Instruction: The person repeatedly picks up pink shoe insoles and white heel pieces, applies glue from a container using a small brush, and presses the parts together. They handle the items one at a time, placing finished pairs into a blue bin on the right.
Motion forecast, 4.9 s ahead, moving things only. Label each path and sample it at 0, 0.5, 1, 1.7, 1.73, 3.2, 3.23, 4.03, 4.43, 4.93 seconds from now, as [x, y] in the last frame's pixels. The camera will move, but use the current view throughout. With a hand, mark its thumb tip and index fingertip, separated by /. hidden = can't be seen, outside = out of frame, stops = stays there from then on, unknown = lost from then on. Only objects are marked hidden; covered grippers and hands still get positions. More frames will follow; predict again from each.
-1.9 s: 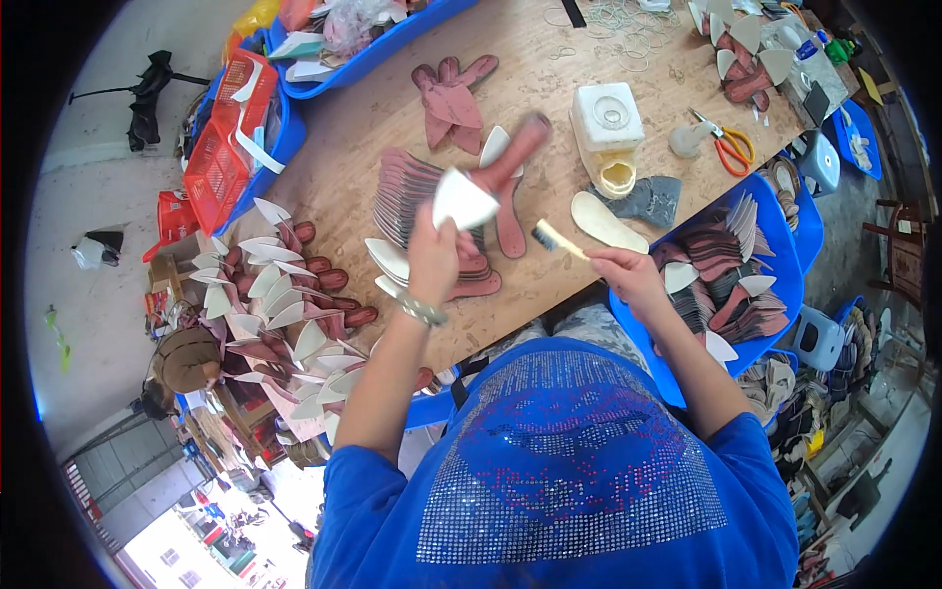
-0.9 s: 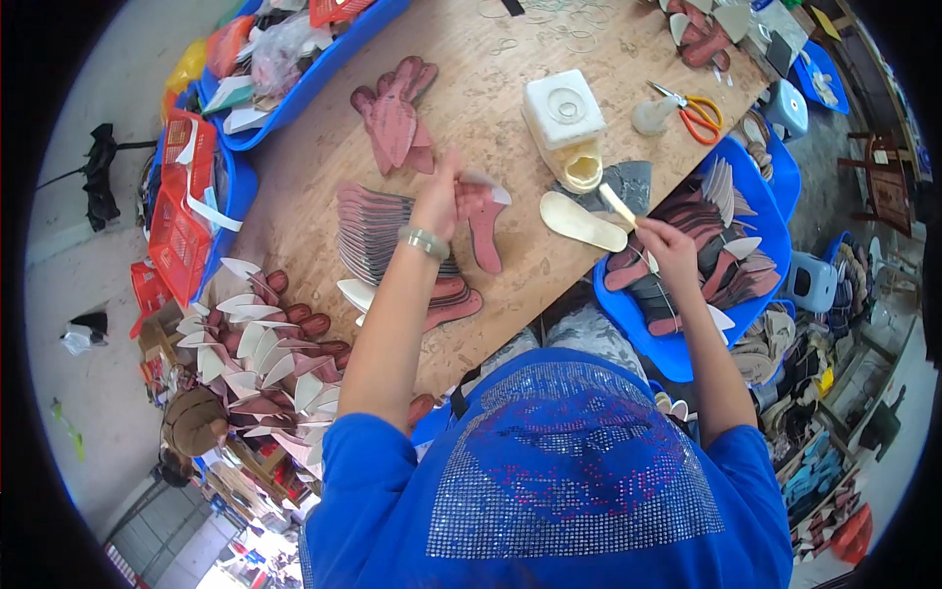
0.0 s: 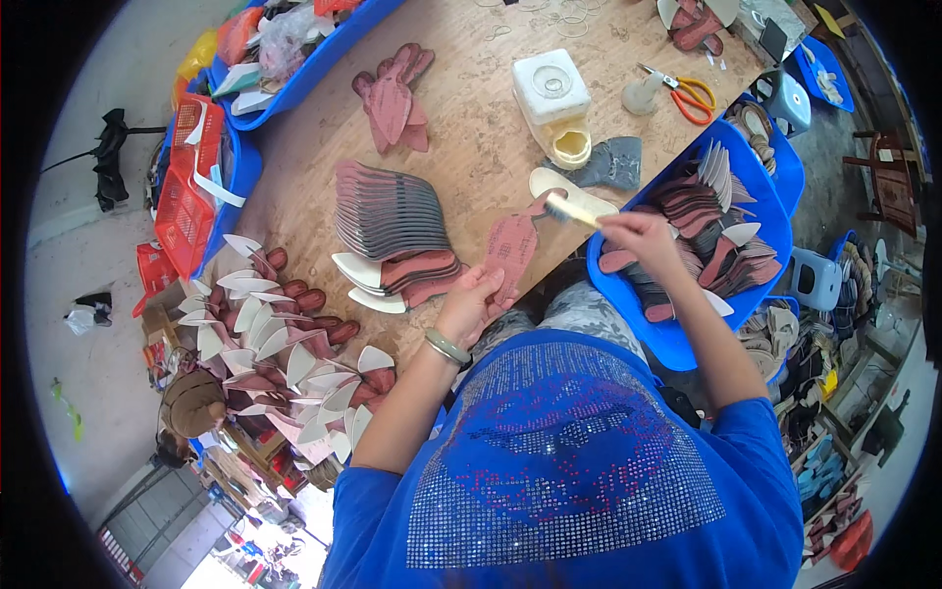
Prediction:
small cream-handled glue brush: [578, 212] [562, 215] [560, 192] [558, 194] [562, 192] [549, 258] [546, 257] [548, 207] [504, 238] [574, 193]
left hand: [500, 271]/[507, 265] [486, 274]/[493, 270] [474, 260]/[474, 245] [475, 268]/[471, 251] [474, 268]/[470, 249] [483, 252]/[492, 250] [482, 252]/[492, 249] [480, 257]/[488, 253] [484, 258]/[494, 254] [477, 255]/[486, 250]
right hand: [607, 232]/[601, 225] [586, 233]/[585, 227] [579, 207]/[579, 202] [573, 208]/[573, 204] [577, 204]/[577, 200] [578, 263]/[575, 256] [572, 269]/[569, 262] [569, 218]/[568, 213] [525, 249]/[521, 242] [593, 204]/[590, 200]

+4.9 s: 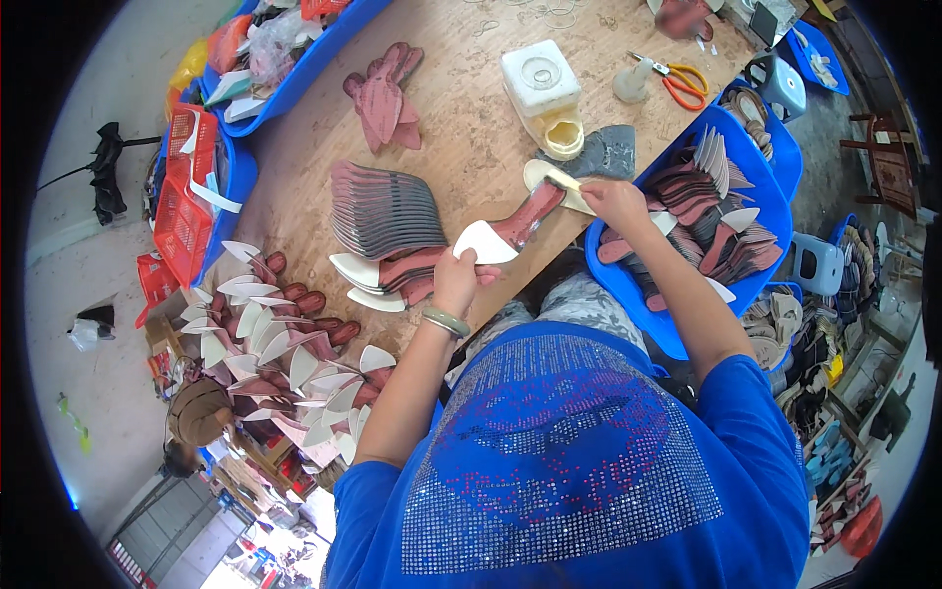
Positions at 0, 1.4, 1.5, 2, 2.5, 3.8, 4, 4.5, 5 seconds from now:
small cream-handled glue brush: [568, 184] [521, 110] [471, 154] [469, 148] [547, 147] [577, 175] [581, 172] [592, 153] [570, 136]
pink insole with white toe: [509, 227] [439, 205] [439, 197] [359, 127] [378, 95] stops
pink insole with white toe: hidden hidden hidden hidden hidden [439, 251] [444, 220] [453, 214] [512, 232]
pink insole with white toe: hidden hidden hidden hidden hidden [433, 257] [439, 227] [446, 218] [446, 218]
pink insole with white toe: hidden hidden hidden hidden hidden [441, 257] [445, 227] hidden hidden
pink insole with white toe: hidden hidden hidden hidden hidden [442, 259] [446, 230] hidden hidden
left hand: [472, 251]/[482, 244] [411, 246]/[422, 241] [413, 239]/[424, 234] [343, 178]/[349, 176] [408, 118]/[400, 111] [411, 285]/[407, 269] [443, 243]/[432, 230] [425, 242]/[422, 233] [497, 250]/[491, 237]
right hand: [588, 195]/[584, 190] [549, 131]/[549, 117] [507, 173]/[503, 158] [503, 165]/[497, 159] [576, 172]/[569, 163] [607, 198]/[601, 187] [613, 199]/[605, 187] [613, 170]/[612, 163] [587, 145]/[588, 143]

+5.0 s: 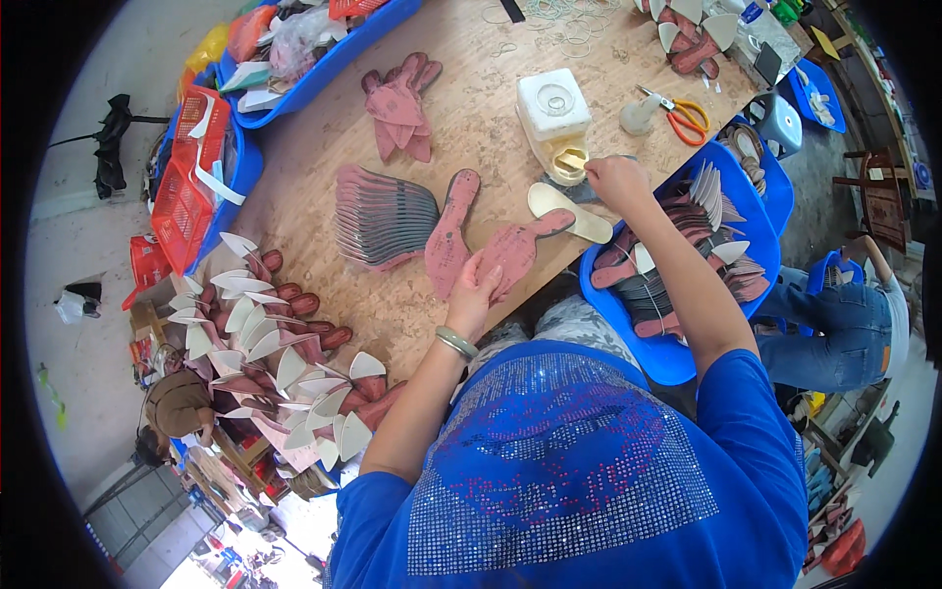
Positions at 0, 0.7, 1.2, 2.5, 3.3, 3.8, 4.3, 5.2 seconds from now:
small cream-handled glue brush: [577, 162] [548, 256] [586, 223] [587, 229] [579, 163] [554, 272] [587, 212] [511, 251]
pink insole with white toe: [514, 250] [511, 254] [506, 247] [512, 245] [533, 248] stops
left hand: [499, 266]/[493, 253] [493, 276]/[499, 270] [479, 267]/[483, 261] [489, 267]/[482, 258] [505, 274]/[513, 278] [495, 267]/[503, 272] [491, 272]/[498, 274] [494, 275]/[502, 276]
right hand: [593, 171]/[593, 170] [578, 275]/[573, 265] [599, 239]/[599, 235] [601, 247]/[600, 243] [598, 174]/[600, 178] [580, 283]/[579, 276] [605, 221]/[603, 217] [535, 260]/[530, 257]

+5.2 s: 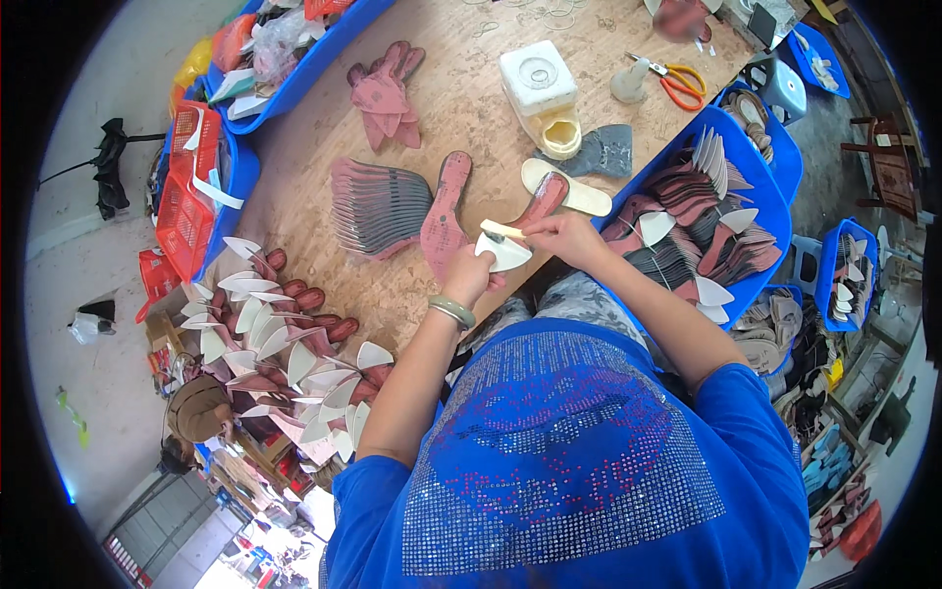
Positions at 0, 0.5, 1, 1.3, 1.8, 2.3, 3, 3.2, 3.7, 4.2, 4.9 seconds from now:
small cream-handled glue brush: [506, 231] [582, 181] [585, 177] [549, 167] [494, 220] [556, 183] [572, 135] [569, 133] [580, 181] [539, 214] [520, 194]
pink insole with white toe: [525, 224] [525, 231] [511, 226] [488, 215] [435, 141] [390, 75] stops
pink insole with white toe: [445, 216] [445, 216] [445, 216] [445, 216] [445, 216] [445, 216] [445, 206] [493, 221] [507, 245] [501, 245] [494, 236]
left hand: [491, 257]/[500, 257] [490, 253]/[500, 255] [472, 257]/[481, 257] [449, 250]/[458, 246] [407, 191]/[408, 195] [404, 166]/[380, 143] [470, 247]/[430, 199] [514, 255]/[473, 201] [488, 249]/[496, 243] [480, 246]/[494, 240] [484, 257]/[488, 247]
right hand: [531, 239]/[527, 236] [598, 193]/[597, 189] [613, 200]/[610, 190] [576, 190]/[572, 179] [528, 227]/[521, 225] [588, 202]/[582, 196] [594, 146]/[595, 145] [586, 142]/[586, 142] [604, 196]/[601, 189] [565, 226]/[562, 219] [544, 201]/[544, 197]

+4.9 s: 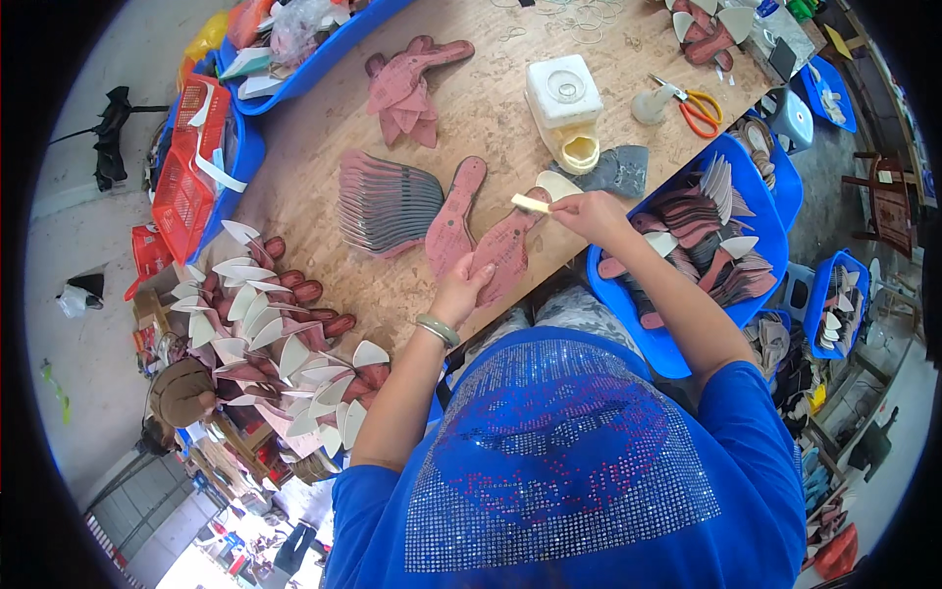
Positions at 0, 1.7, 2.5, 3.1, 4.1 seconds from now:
small cream-handled glue brush: [534, 205] [595, 155] [551, 259] [567, 182] [529, 226]
pink insole with white toe: [505, 244] [527, 236] [520, 232] stops
left hand: [493, 265]/[497, 255] [501, 265]/[509, 276] [486, 259]/[494, 268] stops
right hand: [558, 214]/[557, 210] [612, 169]/[613, 168] [577, 270]/[573, 262] [586, 191]/[585, 188] [554, 236]/[553, 230]

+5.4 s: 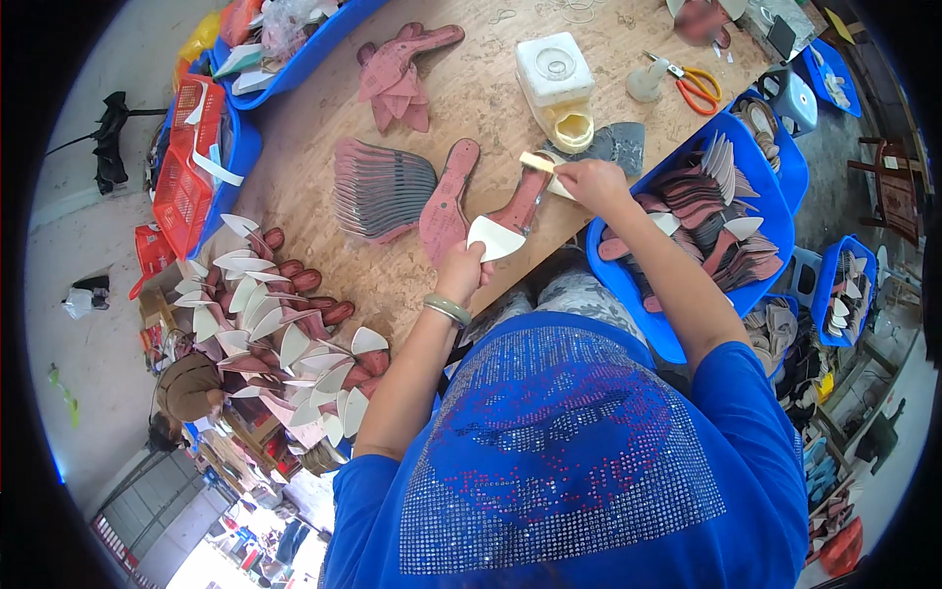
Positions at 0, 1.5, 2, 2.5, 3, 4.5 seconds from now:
small cream-handled glue brush: [542, 165] [567, 171] [546, 241] [583, 165] [604, 180] [552, 236]
pink insole with white toe: [512, 214] [515, 215] [516, 212] [370, 74] stops
pink insole with white toe: [446, 203] [446, 203] [446, 203] [446, 203] [450, 201] [510, 222]
left hand: [483, 243]/[490, 254] [486, 244]/[493, 253] [488, 248]/[497, 259] [357, 100]/[350, 96] [461, 243]/[423, 213] [493, 253]/[498, 252]
right hand: [562, 174]/[560, 170] [588, 186]/[588, 182] [581, 238]/[574, 241] [620, 189]/[605, 183] [630, 198]/[622, 194] [583, 253]/[578, 242]

